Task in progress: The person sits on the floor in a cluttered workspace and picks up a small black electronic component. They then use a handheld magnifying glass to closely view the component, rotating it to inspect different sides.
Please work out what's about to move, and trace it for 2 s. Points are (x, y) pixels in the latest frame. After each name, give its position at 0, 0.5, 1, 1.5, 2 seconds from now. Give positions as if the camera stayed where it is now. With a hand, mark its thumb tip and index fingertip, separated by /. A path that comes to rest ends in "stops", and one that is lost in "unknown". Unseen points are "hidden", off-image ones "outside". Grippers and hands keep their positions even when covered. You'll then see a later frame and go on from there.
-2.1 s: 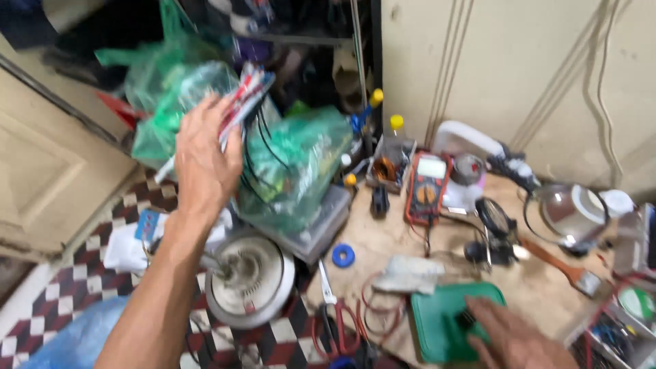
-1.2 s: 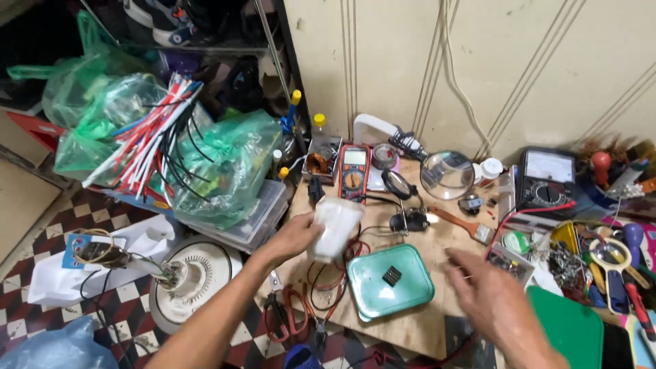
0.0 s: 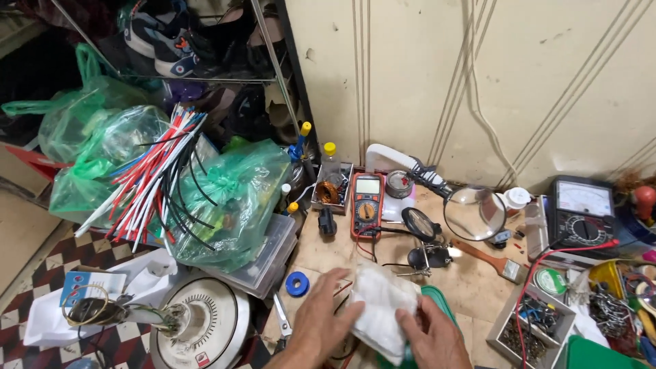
white plastic packet: (382, 311) (381, 329) (420, 329) outside (392, 366)
left hand: (364, 307)/(351, 277) (397, 336)/(395, 307) (441, 342)/(453, 322) outside outside/(383, 366)
right hand: (400, 310)/(401, 315) (396, 318)/(389, 317) (444, 299)/(449, 274) outside outside/(404, 360)

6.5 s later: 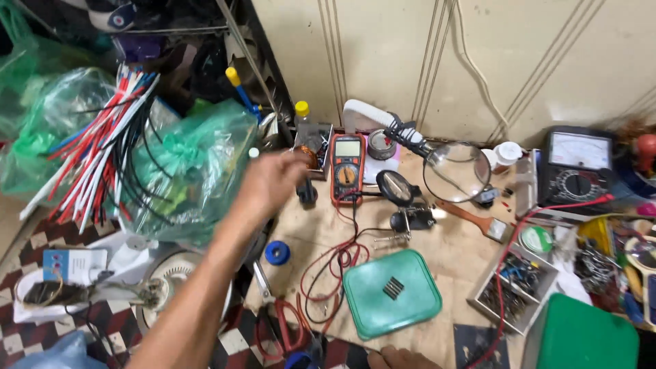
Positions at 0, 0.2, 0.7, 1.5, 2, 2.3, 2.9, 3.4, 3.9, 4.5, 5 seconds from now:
small black electronic component: (393, 288) (393, 288) (392, 289) (389, 340) (390, 341) (391, 342) (393, 346) stops
left hand: (304, 167)/(311, 161) (347, 249)/(344, 246) (404, 305)/(396, 281) (376, 366)/(392, 322) (375, 363)/(390, 319) (370, 355)/(391, 320) (377, 365)/(394, 324) (373, 360)/(393, 325) (376, 358)/(395, 329) (382, 366)/(396, 328) (381, 362)/(394, 327)
right hand: outside/(371, 359) outside/(402, 348) (493, 355)/(492, 333) (485, 361)/(486, 331) (482, 361)/(482, 327) stops

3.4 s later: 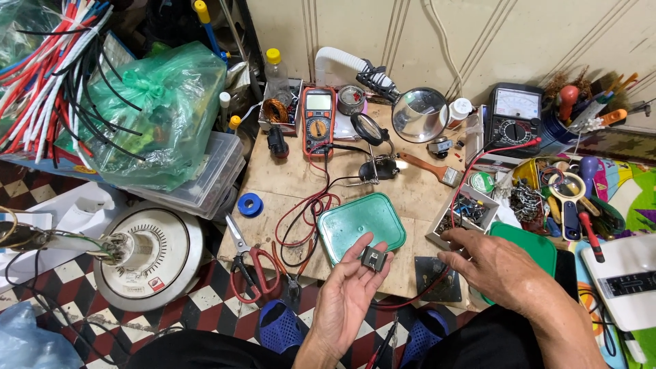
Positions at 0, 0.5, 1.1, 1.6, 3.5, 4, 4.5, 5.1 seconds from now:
small black electronic component: (373, 259) (373, 260) (373, 261) (373, 261) hidden (358, 255) (365, 252) hidden
cream handheld magnifying glass with blue grip: (568, 193) (568, 193) (568, 193) (568, 193) (561, 190) (586, 192) (473, 227) (362, 273)
right hand: (442, 255)/(444, 238) (441, 256)/(443, 241) (441, 256)/(442, 239) (441, 256)/(441, 239) (567, 203)/(580, 211) (594, 197)/(592, 206) (487, 251)/(474, 253) (368, 294)/(358, 290)

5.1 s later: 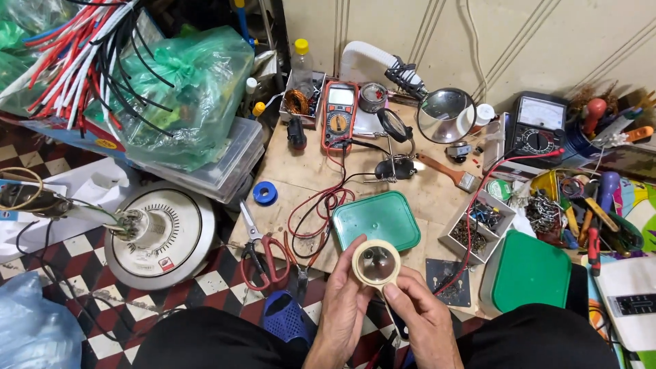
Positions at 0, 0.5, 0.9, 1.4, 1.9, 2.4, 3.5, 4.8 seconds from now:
cream handheld magnifying glass with blue grip: (377, 269) (378, 271) (378, 271) (379, 270) (378, 272) (381, 269) (444, 254) (379, 268)
right hand: (387, 289)/(376, 284) (388, 292)/(378, 286) (389, 292)/(378, 287) (388, 291)/(377, 286) (386, 294)/(378, 284) (389, 291)/(379, 284) (439, 277)/(428, 273) (384, 298)/(377, 285)

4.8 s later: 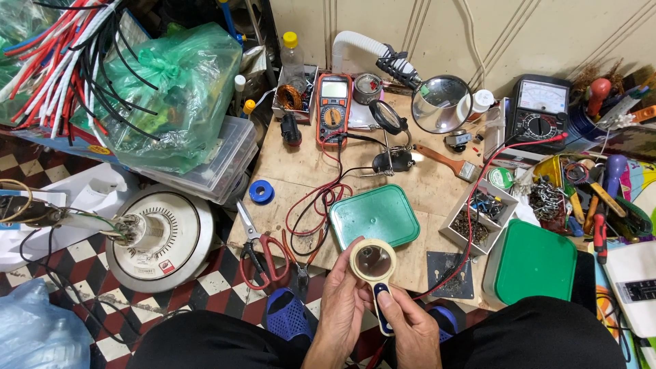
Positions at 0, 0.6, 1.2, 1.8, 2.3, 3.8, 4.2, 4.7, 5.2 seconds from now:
cream handheld magnifying glass with blue grip: (374, 266) (373, 267) (373, 267) (372, 268) (372, 269) (374, 266) (415, 253) (396, 259) (407, 256)
left hand: (360, 255)/(362, 238) (362, 256)/(363, 237) (360, 256)/(362, 238) (360, 257)/(361, 238) (365, 259)/(359, 238) (363, 256)/(360, 234) (350, 253)/(352, 235) stops
right hand: (381, 296)/(374, 282) (380, 297)/(374, 281) (380, 297)/(373, 282) (379, 298)/(374, 282) (379, 299)/(374, 284) (380, 297)/(374, 282) (415, 284)/(403, 273) (400, 287)/(384, 283) (412, 285)/(395, 277)

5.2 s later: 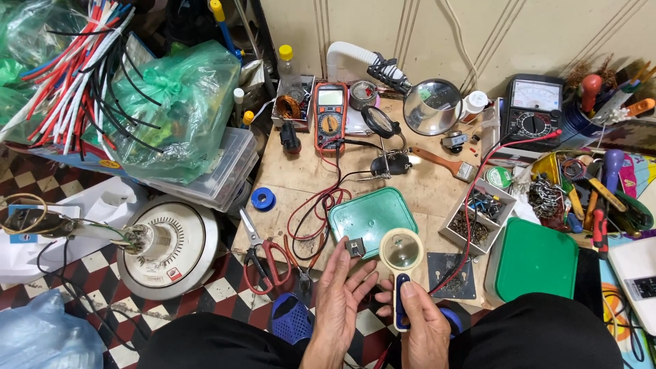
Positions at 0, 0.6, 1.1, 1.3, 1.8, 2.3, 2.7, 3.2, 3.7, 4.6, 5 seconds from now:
cream handheld magnifying glass with blue grip: (401, 256) (370, 266) (364, 268) (362, 268) (358, 269) (341, 263) (289, 193) (309, 157) (318, 161) (332, 168) (336, 171)
left hand: (346, 253)/(345, 237) (345, 254)/(344, 239) (344, 255)/(341, 238) (345, 256)/(341, 239) (348, 258)/(341, 239) (327, 254)/(326, 235) (275, 168)/(292, 158) (295, 132)/(298, 121) (308, 137)/(302, 121) (315, 142)/(317, 132) (320, 144)/(319, 135)
right hand: (406, 284)/(391, 277) (380, 293)/(367, 284) (374, 294)/(363, 284) (373, 297)/(366, 283) (370, 297)/(365, 284) (354, 294)/(345, 282) (312, 232)/(301, 220) (325, 192)/(319, 179) (331, 197)/(329, 183) (342, 201)/(341, 192) (345, 204)/(344, 194)

